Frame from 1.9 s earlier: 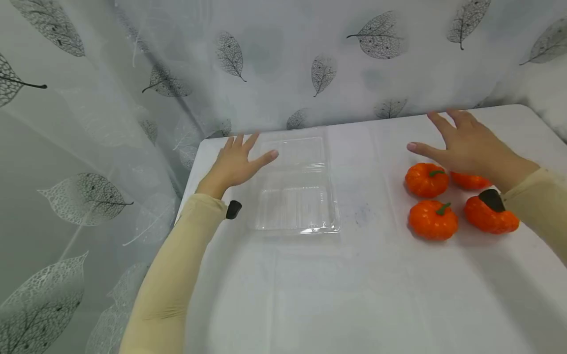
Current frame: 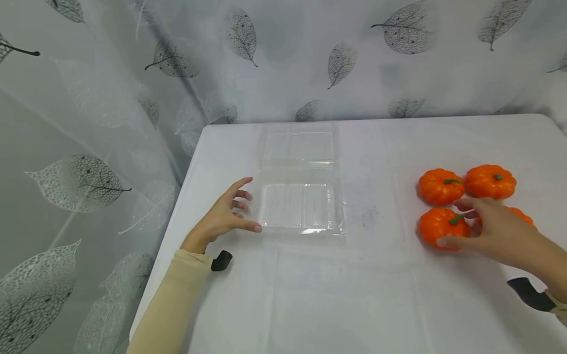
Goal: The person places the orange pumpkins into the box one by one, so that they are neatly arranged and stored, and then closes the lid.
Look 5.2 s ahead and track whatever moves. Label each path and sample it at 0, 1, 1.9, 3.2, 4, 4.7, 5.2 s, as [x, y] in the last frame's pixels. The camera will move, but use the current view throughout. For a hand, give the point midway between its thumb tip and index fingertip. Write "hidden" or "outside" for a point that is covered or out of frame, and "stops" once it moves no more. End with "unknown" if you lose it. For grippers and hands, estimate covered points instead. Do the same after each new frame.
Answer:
small orange pumpkin: [443, 228] [438, 227] [387, 216] [290, 175] [296, 192] stops
right hand: [451, 221] [439, 229] [396, 215] [301, 176] [304, 190] [309, 189] [317, 181]

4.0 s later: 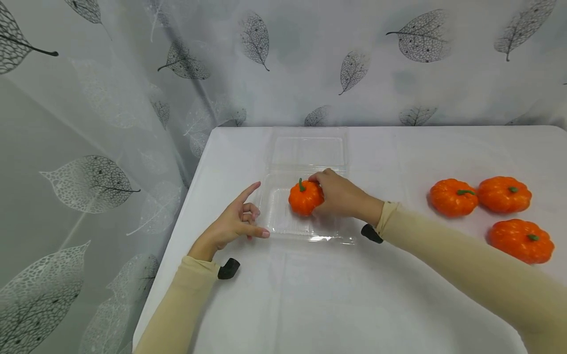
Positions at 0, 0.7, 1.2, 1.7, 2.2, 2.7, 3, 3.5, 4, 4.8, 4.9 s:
small orange pumpkin: [306, 198] [306, 199] [306, 199] [304, 198] [289, 196] stops
right hand: [314, 196] [318, 196] [328, 187] [322, 200] [305, 200] [301, 201] [309, 195] [346, 179] [411, 175] [469, 176] [470, 179]

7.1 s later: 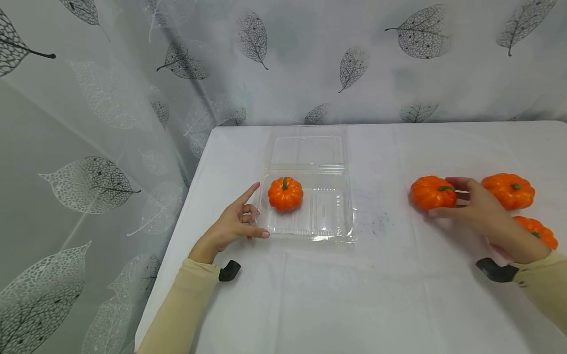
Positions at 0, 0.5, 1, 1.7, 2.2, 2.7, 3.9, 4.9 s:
small orange pumpkin: [433, 194] [413, 200] [392, 202] [365, 197] [342, 186] [332, 187] [326, 197] [326, 197]
right hand: [444, 193] [421, 199] [401, 204] [377, 199] [355, 188] [344, 188] [338, 198] [337, 194]

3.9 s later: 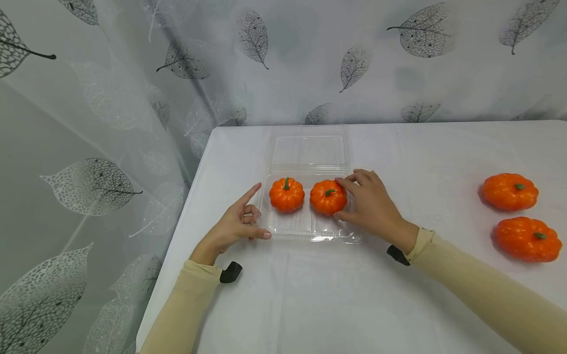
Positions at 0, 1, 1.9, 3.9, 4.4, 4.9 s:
small orange pumpkin: [528, 239] [528, 239] [528, 239] [528, 239] [528, 239] [505, 235]
right hand: [340, 198] [339, 194] [369, 196] unknown

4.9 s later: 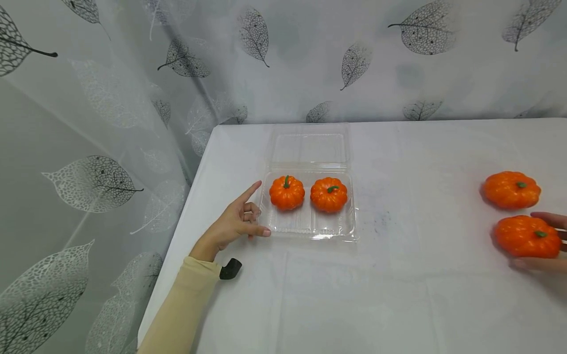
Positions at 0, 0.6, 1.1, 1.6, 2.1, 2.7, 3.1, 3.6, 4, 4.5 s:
small orange pumpkin: [508, 235] [490, 232] [447, 227] [389, 228] [343, 219] [315, 201] [302, 203] [293, 212] [291, 216] [289, 217]

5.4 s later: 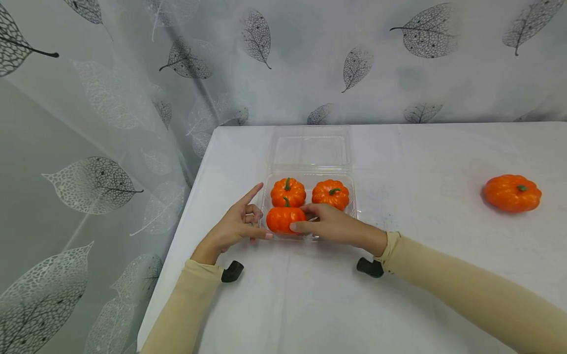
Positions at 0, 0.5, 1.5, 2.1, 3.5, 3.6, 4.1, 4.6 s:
right hand: [296, 221] [294, 221] [293, 221] [317, 225] [502, 177] [511, 178] [528, 186] [526, 192]

